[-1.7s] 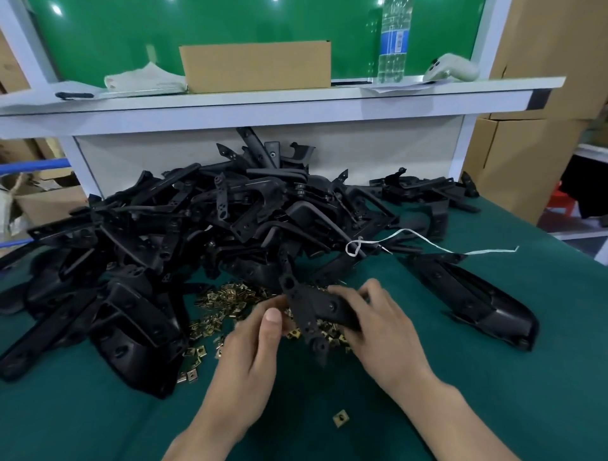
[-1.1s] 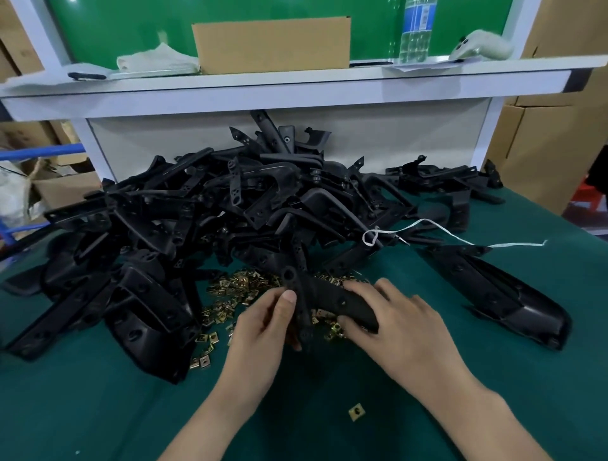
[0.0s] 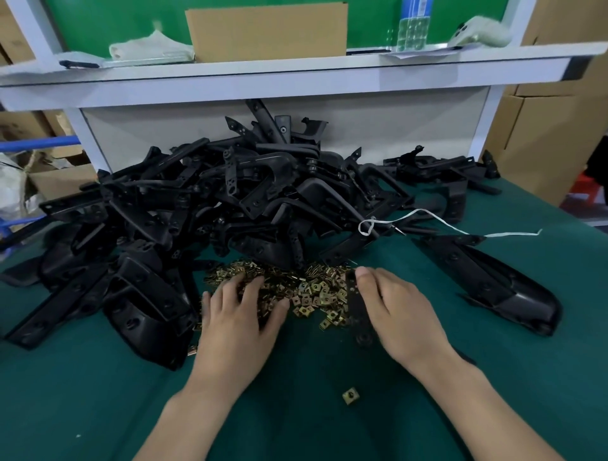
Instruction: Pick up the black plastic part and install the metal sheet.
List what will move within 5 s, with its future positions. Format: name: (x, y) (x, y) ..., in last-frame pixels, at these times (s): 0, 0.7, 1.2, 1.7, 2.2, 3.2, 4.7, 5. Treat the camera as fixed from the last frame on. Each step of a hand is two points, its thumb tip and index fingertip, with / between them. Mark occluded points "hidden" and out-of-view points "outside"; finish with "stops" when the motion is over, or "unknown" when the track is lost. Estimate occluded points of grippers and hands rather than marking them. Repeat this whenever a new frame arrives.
black plastic bracket: (361, 316) (358, 320) (349, 326) (350, 327) (347, 334) (349, 331) (353, 328) (356, 319)
brass metal clip: hidden hidden hidden hidden hidden (287, 280) (306, 297) (320, 304)
left hand: (283, 301)/(263, 277) (276, 306)/(270, 297) (270, 298)/(268, 294) (278, 308)/(280, 300) (280, 309)/(279, 303) (278, 286)/(287, 273) (300, 289)/(308, 306) (312, 302)/(322, 299)
right hand: (363, 271)/(349, 287) (361, 273)/(358, 306) (348, 279)/(339, 296) (347, 280)/(343, 305) (341, 287)/(345, 317) (343, 283)/(349, 316) (348, 277)/(344, 308) (357, 270)/(362, 307)

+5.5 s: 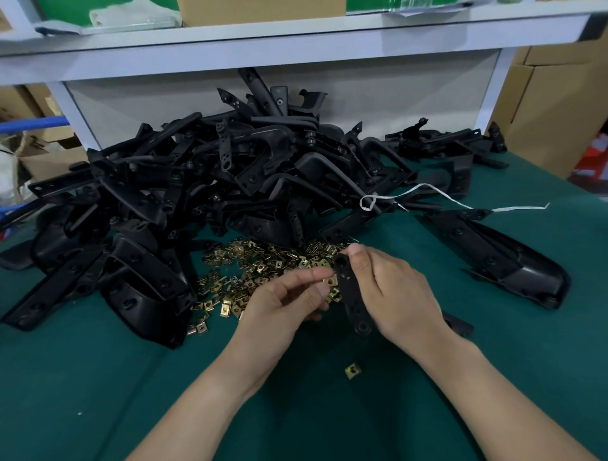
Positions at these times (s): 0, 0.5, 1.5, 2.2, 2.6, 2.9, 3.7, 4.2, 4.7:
black plastic bracket: (354, 299) (353, 303) (353, 303) (354, 307) (351, 309) (350, 309) (342, 309) (341, 310) (339, 313)
left hand: (326, 286)/(331, 270) (324, 284)/(328, 270) (327, 283)/(327, 266) (321, 287)/(337, 277) (322, 291)/(341, 294) (323, 288)/(343, 296) (321, 287)/(337, 294) stops
right hand: (357, 246)/(342, 260) (353, 250)/(342, 271) (353, 251)/(336, 260) (353, 251)/(338, 270) (351, 255)/(332, 265) (349, 255)/(332, 270) (341, 257)/(322, 265) (338, 259)/(319, 265) (337, 258)/(315, 265)

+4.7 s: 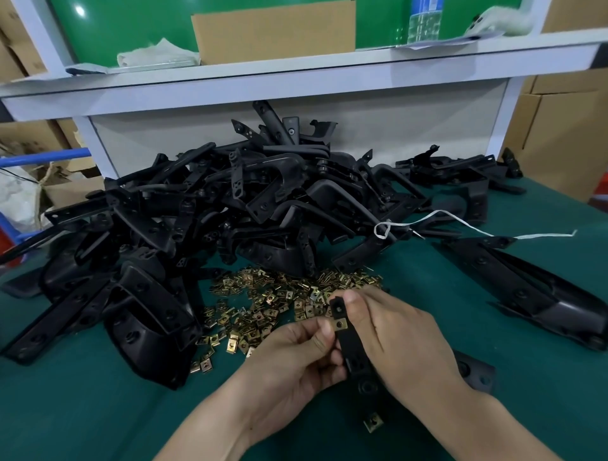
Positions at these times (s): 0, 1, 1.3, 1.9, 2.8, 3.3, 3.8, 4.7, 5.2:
black plastic bracket: (355, 352) (357, 351) (357, 352) (357, 345) (365, 334) (371, 321) (363, 329) (371, 320) (370, 321)
brass metal clip: (339, 324) (343, 322) (343, 324) (344, 319) (355, 308) (355, 310) (349, 323) (362, 295) (362, 296)
brass metal clip: hidden hidden hidden hidden hidden hidden hidden (311, 302) (344, 322)
left hand: (339, 327)/(350, 333) (340, 324)/(355, 325) (343, 325)/(351, 321) (336, 321)/(357, 327) (314, 298)/(330, 309) (296, 319)/(286, 302) (293, 316)/(289, 301) (303, 298)/(316, 305) (342, 330)/(352, 311)
right hand: (353, 291)/(328, 296) (363, 290)/(334, 293) (362, 291)/(325, 296) (365, 289)/(330, 293) (372, 276)/(361, 304) (336, 319)/(333, 282) (334, 330)/(335, 307) (378, 273)/(359, 282) (376, 273)/(364, 293)

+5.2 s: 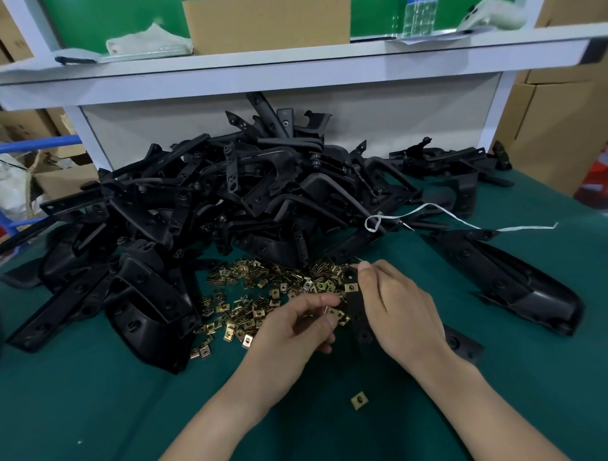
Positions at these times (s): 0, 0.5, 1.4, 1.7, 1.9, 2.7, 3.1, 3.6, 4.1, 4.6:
black plastic bracket: (359, 310) (358, 310) (357, 311) (357, 311) (355, 314) (356, 314) (354, 326) (349, 323) stops
brass metal clip: (351, 287) (351, 288) (349, 289) (349, 289) (348, 292) (348, 292) (343, 303) stops
brass metal clip: (334, 312) (340, 314) (329, 303) (336, 309) (338, 316) (346, 325) (348, 338) stops
left hand: (332, 319)/(342, 301) (333, 319)/(345, 300) (325, 299)/(336, 313) (332, 314)/(337, 307) (333, 323)/(340, 310) (341, 330)/(347, 319) (344, 344)/(336, 289) (346, 338)/(346, 300) (339, 335)/(356, 342) (342, 336)/(352, 344)
right hand: (365, 265)/(354, 284) (365, 266)/(353, 283) (361, 268)/(360, 294) (359, 268)/(357, 294) (360, 270)/(358, 295) (362, 268)/(357, 292) (356, 271)/(343, 292) (353, 274)/(339, 292) (363, 268)/(335, 279) (362, 270)/(335, 283)

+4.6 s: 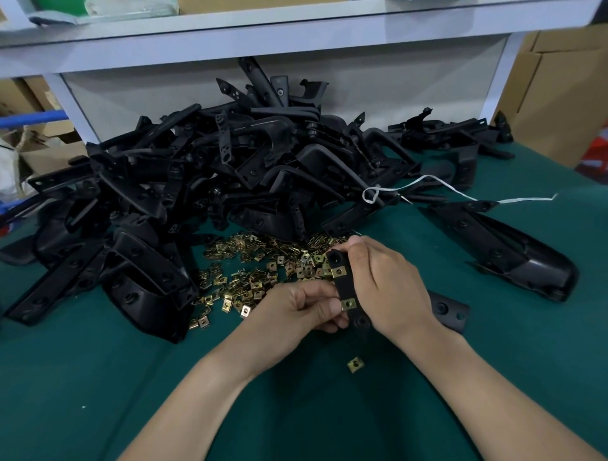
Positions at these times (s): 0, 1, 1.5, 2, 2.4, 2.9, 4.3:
brass metal clip: (339, 272) (339, 266) (337, 267) (343, 260) stops
left hand: (339, 304)/(349, 311) (343, 297)/(351, 315) (340, 297)/(348, 316) (339, 290)/(349, 310) (341, 294)/(350, 310) (344, 296)/(351, 311) (342, 291)/(353, 311)
right hand: (360, 238)/(333, 253) (364, 235)/(335, 251) (361, 236)/(332, 252) (371, 231)/(340, 243) (370, 230)/(340, 244) (368, 230)/(347, 250) (367, 229)/(351, 252)

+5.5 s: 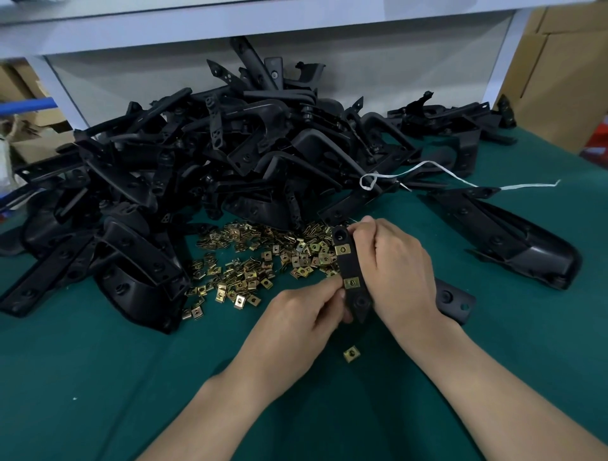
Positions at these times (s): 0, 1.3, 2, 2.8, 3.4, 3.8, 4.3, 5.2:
black plastic bracket: (351, 269) (349, 273) (341, 285) (353, 310) (479, 307) (520, 320) (498, 373) (530, 355)
brass metal clip: (342, 249) (338, 255) (332, 267) (333, 286) (478, 270) (488, 276) (506, 287) (543, 279)
brass metal clip: (351, 282) (351, 289) (343, 299) (345, 322) (441, 315) (491, 314) (584, 314) outside
left hand: (345, 291)/(348, 306) (336, 274)/(349, 300) (320, 264)/(331, 282) (338, 302)/(338, 309) (429, 277)/(474, 287) (514, 297)/(598, 274) (450, 249)/(516, 228) (495, 251)/(549, 238)
right hand: (370, 217)/(356, 243) (366, 216)/(342, 242) (353, 233)/(343, 250) (375, 287)/(385, 315) (484, 339)/(481, 271) (492, 352)/(456, 310) (549, 394)/(480, 447) (561, 394)/(507, 431)

